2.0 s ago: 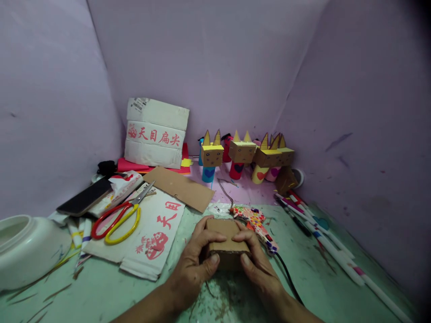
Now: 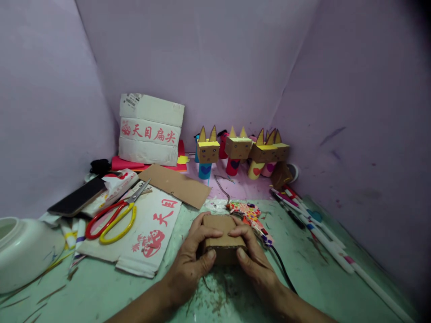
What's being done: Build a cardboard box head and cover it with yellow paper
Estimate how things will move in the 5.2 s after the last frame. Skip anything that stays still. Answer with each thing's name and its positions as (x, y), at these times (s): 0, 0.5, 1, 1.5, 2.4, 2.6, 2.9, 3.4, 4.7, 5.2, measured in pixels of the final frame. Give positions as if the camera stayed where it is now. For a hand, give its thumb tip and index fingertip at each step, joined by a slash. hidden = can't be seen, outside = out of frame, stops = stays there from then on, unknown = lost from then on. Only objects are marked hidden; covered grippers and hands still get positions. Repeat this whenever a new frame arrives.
small brown cardboard box: (222, 237) (223, 237) (224, 237) (222, 238) (218, 228) (215, 227) (220, 233) (218, 237) (223, 245) (222, 245)
left hand: (216, 253)/(220, 238) (217, 251)/(221, 237) (218, 251)/(222, 235) (221, 253)/(219, 238) (221, 248)/(199, 210) (219, 246)/(191, 204) (215, 248)/(195, 208) (203, 225)/(215, 218) (209, 258)/(216, 235) (209, 257)/(214, 242)
right hand: (240, 249)/(231, 239) (240, 248)/(231, 238) (240, 247)/(231, 238) (239, 252)/(229, 241) (234, 253)/(231, 211) (239, 241)/(232, 209) (231, 249)/(231, 210) (228, 251)/(233, 206) (229, 255)/(227, 238) (231, 256)/(227, 239)

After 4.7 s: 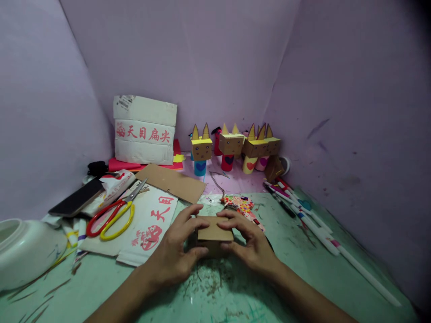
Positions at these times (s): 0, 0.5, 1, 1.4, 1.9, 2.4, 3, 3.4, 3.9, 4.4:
small brown cardboard box: (215, 235) (214, 235) (220, 227) (228, 217) (225, 222) (221, 228) (215, 223) (217, 225) (216, 227) (217, 230)
left hand: (202, 247)/(209, 226) (202, 246)/(206, 232) (170, 225)/(166, 187) (208, 244)/(204, 210) (211, 244)/(203, 223) (193, 228)/(204, 219) (204, 243)/(202, 230) (208, 246)/(200, 208) (211, 251)/(203, 204) (206, 250)/(204, 210)
right hand: (221, 243)/(219, 228) (223, 244)/(218, 228) (237, 227)/(236, 210) (244, 212)/(237, 209) (243, 223)/(234, 202) (237, 231)/(241, 226) (222, 245)/(224, 222) (226, 238)/(223, 210) (221, 251)/(221, 204) (220, 253)/(219, 208)

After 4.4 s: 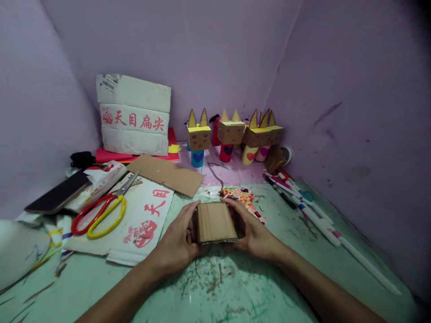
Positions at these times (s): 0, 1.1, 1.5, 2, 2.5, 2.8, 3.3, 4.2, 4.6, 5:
left hand: (205, 245)/(202, 203) (210, 234)/(214, 205) (211, 234)/(217, 201) (214, 234)/(225, 205) (213, 233)/(224, 211) (213, 232)/(213, 195) (213, 231)/(215, 198) (212, 231)/(214, 200) (213, 232)/(214, 200) (202, 230)/(216, 201)
right hand: (220, 249)/(218, 201) (226, 230)/(221, 204) (226, 228)/(220, 203) (226, 227)/(219, 207) (228, 227)/(222, 209) (227, 227)/(221, 208) (226, 227)/(219, 209) (227, 226)/(220, 210) (226, 226)/(219, 209) (227, 232)/(224, 215)

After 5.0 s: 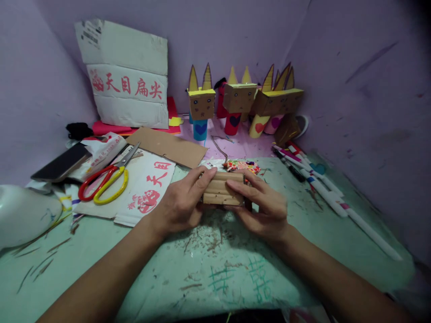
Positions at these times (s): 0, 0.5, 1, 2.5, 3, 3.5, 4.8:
small brown cardboard box: (223, 190) (201, 160) (211, 198) (204, 204) (205, 203) (206, 200) (206, 192)
left hand: (203, 198)/(218, 169) (181, 162)/(188, 161) (197, 179)/(209, 193) (191, 190)/(195, 174) (195, 195)/(197, 177) (190, 193)/(193, 176) (195, 217)/(201, 190)
right hand: (228, 200)/(226, 182) (266, 171)/(273, 145) (233, 231)/(224, 166) (210, 201)/(207, 175) (214, 189)/(207, 176) (213, 187)/(210, 180) (217, 209)/(210, 184)

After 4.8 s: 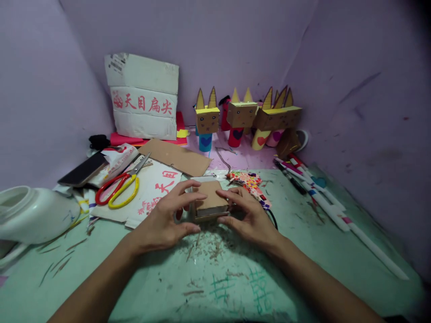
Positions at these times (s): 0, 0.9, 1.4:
left hand: (199, 224)/(205, 198) (197, 221)/(205, 212) (202, 242)/(209, 209)
right hand: (220, 217)/(213, 193) (218, 216)/(211, 199) (245, 192)/(258, 194)

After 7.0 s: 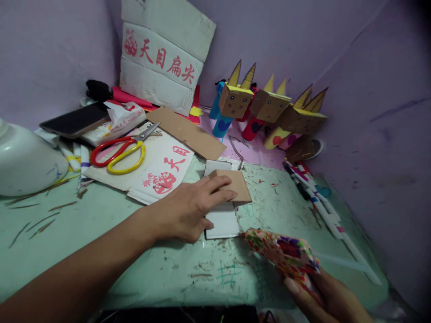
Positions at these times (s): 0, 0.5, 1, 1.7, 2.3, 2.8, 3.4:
small brown cardboard box: (226, 196) (226, 195) (227, 195) (229, 195) (230, 191) (227, 187) (226, 187)
left hand: (205, 222)/(236, 199) (205, 222)/(235, 197) (205, 221)/(236, 197) (210, 202)/(228, 184) (213, 198)/(224, 180) (217, 189)/(220, 172) (212, 210)/(218, 171)

